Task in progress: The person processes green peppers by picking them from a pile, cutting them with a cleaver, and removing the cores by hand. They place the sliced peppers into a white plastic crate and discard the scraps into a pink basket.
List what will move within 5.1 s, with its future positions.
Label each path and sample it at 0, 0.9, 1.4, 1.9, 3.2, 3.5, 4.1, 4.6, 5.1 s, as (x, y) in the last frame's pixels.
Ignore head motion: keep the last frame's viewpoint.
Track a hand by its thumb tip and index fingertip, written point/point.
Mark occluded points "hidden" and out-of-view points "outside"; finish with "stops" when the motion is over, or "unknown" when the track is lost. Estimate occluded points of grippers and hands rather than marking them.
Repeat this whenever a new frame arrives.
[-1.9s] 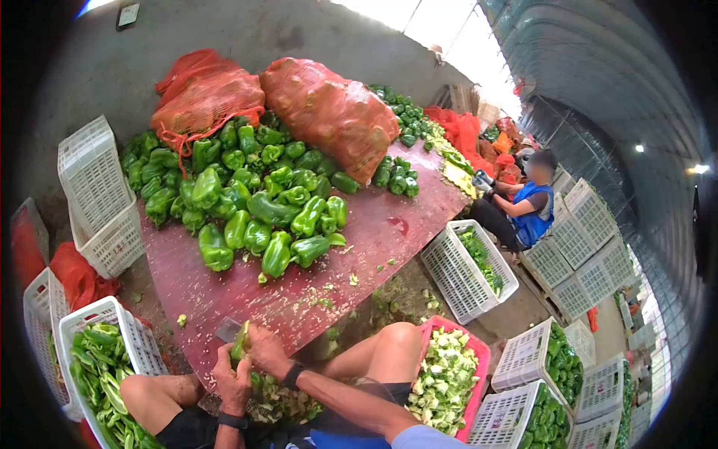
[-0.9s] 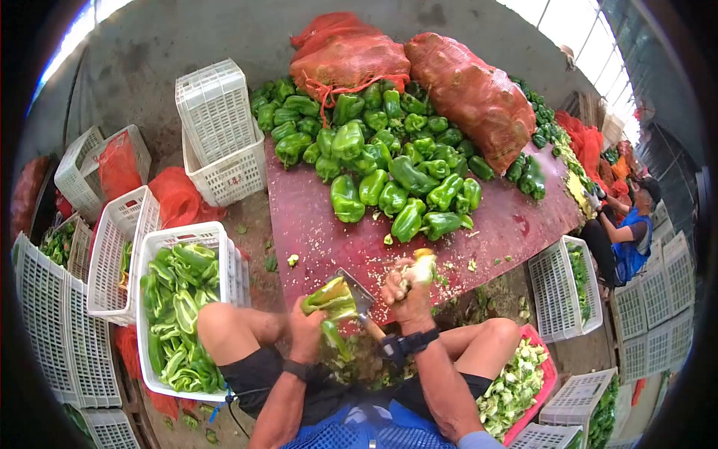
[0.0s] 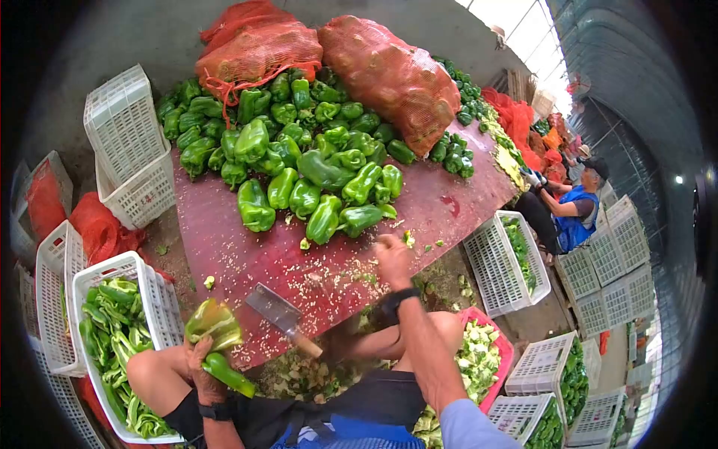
cleaver with wooden handle: (278, 312) (278, 312) (278, 312) (278, 312) (302, 306) (328, 305) (291, 322) (280, 295) (259, 282)
yellowish green pepper halves: (214, 328) (138, 307) hidden hidden hidden hidden hidden hidden hidden
green bell pepper: (323, 220) (323, 220) (323, 220) (326, 215) (263, 295) (266, 276) (256, 286) stops
left hand: (204, 337)/(200, 317) (135, 322)/(120, 307) (34, 300)/(38, 298) (255, 334)/(251, 321) (243, 302)/(232, 294) (245, 297)/(236, 291) (248, 288)/(237, 289) (251, 295)/(233, 278) (250, 291)/(235, 271)
right hand: (375, 248)/(376, 242) (327, 311)/(326, 306) (335, 240)/(335, 237) (318, 234)/(330, 208) (317, 334)/(323, 324) (340, 318)/(349, 310) (321, 343)/(324, 338) (308, 325)/(309, 325) (286, 309)/(294, 310)

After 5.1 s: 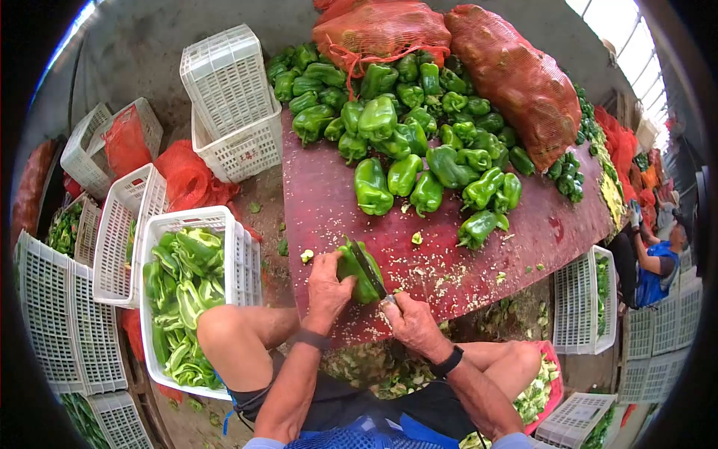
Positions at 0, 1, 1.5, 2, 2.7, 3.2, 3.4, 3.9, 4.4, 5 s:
cleaver with wooden handle: (369, 273) (369, 287) (397, 287) (448, 245) (411, 258) (371, 268) (356, 261) (349, 249) (365, 254) (380, 280)
green bell pepper: (360, 271) (366, 268) (343, 273) (418, 270) stops
large green bell pepper: (372, 186) (372, 186) (372, 186) (372, 186) (357, 239) (352, 251) (350, 251) (351, 241) (346, 254) (342, 258)
left hand: (351, 277)/(341, 253) (362, 271)/(349, 252) (339, 275)/(330, 261) (405, 266)/(397, 257) (349, 244)/(339, 239) (342, 261)/(334, 261) (337, 264)/(333, 262) (336, 259)/(334, 256) (337, 266)/(337, 263) (340, 276)/(332, 266)
right hand: (387, 305)/(394, 308) (374, 315)/(382, 321) (405, 318)/(409, 326) (457, 284)/(458, 288) (428, 295)/(428, 299) (388, 308)/(392, 309) (369, 296)/(379, 300) (352, 273)/(365, 278) (371, 276)/(378, 286) (393, 308)/(400, 315)

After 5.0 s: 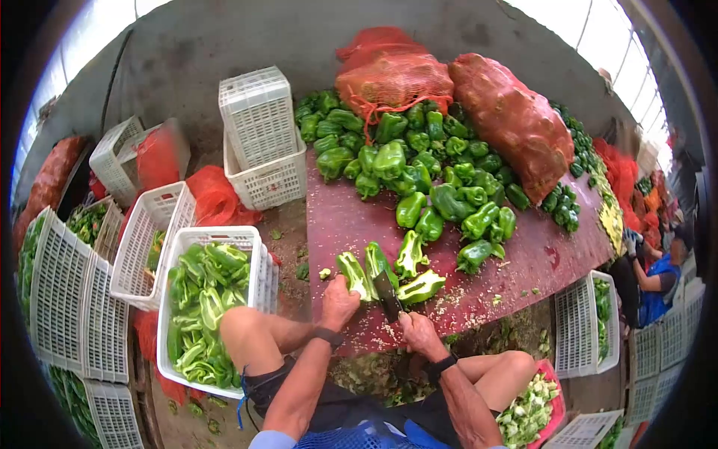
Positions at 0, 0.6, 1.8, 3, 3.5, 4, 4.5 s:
cleaver with wooden handle: (387, 296) (450, 284) (422, 290) (360, 297) (377, 308) (424, 300) (404, 309)
green bell pepper: (421, 287) (458, 278) (456, 285) stops
large green bell pepper: (355, 276) (403, 288) (436, 287) stops
dark green bell pepper: (475, 256) (475, 256) (370, 299) (360, 298) (353, 303) (389, 292) (398, 309)
green pepper half: hidden hidden hidden hidden (384, 292) (420, 282) (420, 282)
green pepper half: (411, 254) (438, 247) stops
green pepper half: (379, 265) (425, 268) (420, 261) stops
left hand: (352, 290)/(346, 282) (409, 299)/(400, 291) (365, 296)/(350, 289) (353, 306)/(343, 308) (354, 305)/(338, 291) (382, 296)/(379, 285) (397, 319)/(391, 297)
right hand: (397, 319)/(403, 327) (458, 312)/(459, 317) (433, 324)/(433, 331) (365, 321)/(376, 325) (389, 330)/(395, 335) (424, 324)/(432, 329) (410, 322)/(419, 314)

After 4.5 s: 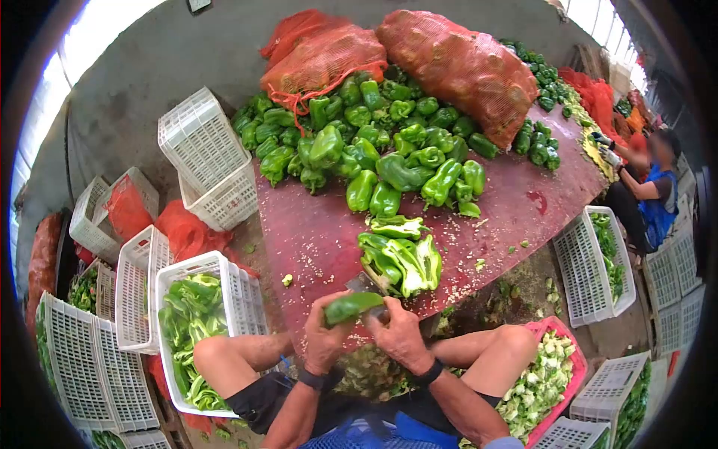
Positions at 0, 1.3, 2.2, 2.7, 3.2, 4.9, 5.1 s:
dark green bell pepper: (352, 306) (325, 331) (321, 344) (318, 342) (322, 342) (108, 314) (99, 305)
green pepper half: (383, 265) (383, 265) (375, 269) (346, 290) (320, 328) (111, 302) (98, 297)
left hand: (353, 317)/(341, 296) (298, 336)/(315, 320) (328, 334)/(328, 326) (312, 323)/(324, 318) (331, 336)/(316, 321) (109, 318)/(110, 306) (100, 307)/(115, 310)
right hand: (371, 317)/(381, 305) (400, 317)/(393, 313) (389, 267)/(393, 266) (372, 288)/(375, 286) (343, 333)/(355, 325) (367, 365)/(361, 349) (370, 365)/(362, 348)

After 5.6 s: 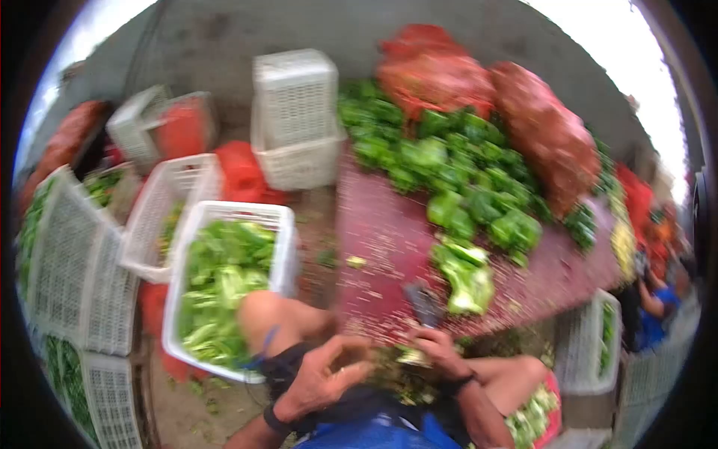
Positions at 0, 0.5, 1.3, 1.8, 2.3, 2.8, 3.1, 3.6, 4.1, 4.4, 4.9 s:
green bell pepper: (480, 287) (480, 287) (480, 287) (499, 274) (364, 338) (382, 368) (396, 389) (399, 373) (410, 357) (431, 342) (322, 336)
pale pepper core with stem: hidden hidden hidden hidden hidden hidden hidden (420, 342) (439, 342) (435, 340) (429, 337)
left hand: (367, 371)/(367, 348) (415, 382)/(415, 368) (412, 315)/(411, 300) (418, 328)/(418, 321) (374, 313)/(366, 298) (333, 305)/(333, 293) (403, 346)/(412, 335) (407, 339)/(417, 339) (407, 332)/(414, 319) (427, 350)/(424, 326) (315, 308)/(308, 282)
right hand: (415, 346)/(409, 343) (432, 368)/(427, 363) (501, 272)/(502, 270) (501, 282)/(498, 279) (383, 334)/(386, 325) (374, 352)/(368, 343) (405, 357)/(398, 344) (425, 349)/(422, 345) (436, 350)/(424, 337) (416, 347)/(421, 336) (419, 341)/(421, 343)

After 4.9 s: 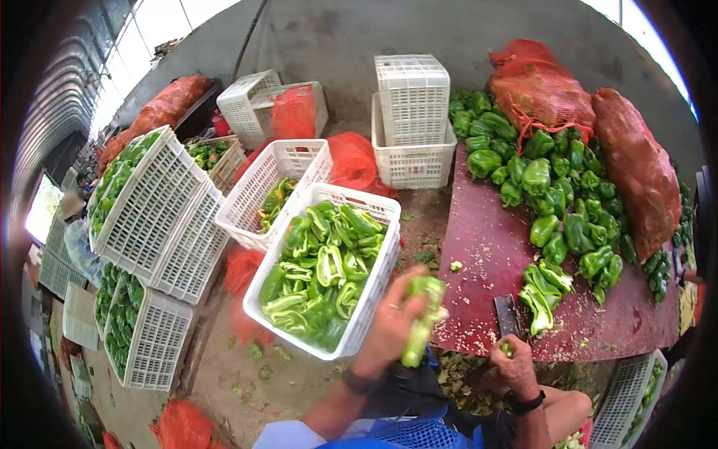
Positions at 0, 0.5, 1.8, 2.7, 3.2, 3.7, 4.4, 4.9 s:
green bell pepper: (422, 320) (301, 278) hidden hidden hidden hidden hidden hidden
large green bell pepper: (537, 309) (537, 309) (537, 309) (537, 309) (537, 309) (537, 309) (517, 311) (475, 347)
pale pepper core with stem: (506, 349) (537, 350) hidden hidden hidden hidden hidden hidden
left hand: (419, 295)/(416, 270) (298, 284)/(291, 273) (241, 210)/(248, 207) (275, 243)/(273, 239) (292, 254)/(291, 248) (437, 311)/(448, 299) (488, 351)/(491, 349) (485, 334)/(495, 342)
right hand: (496, 351)/(497, 353) (525, 352)/(526, 352) (506, 369)/(506, 373) (503, 375)/(500, 372) (497, 356)/(494, 361) (548, 320)/(551, 324) (534, 320)/(530, 320) (500, 337)/(492, 332)

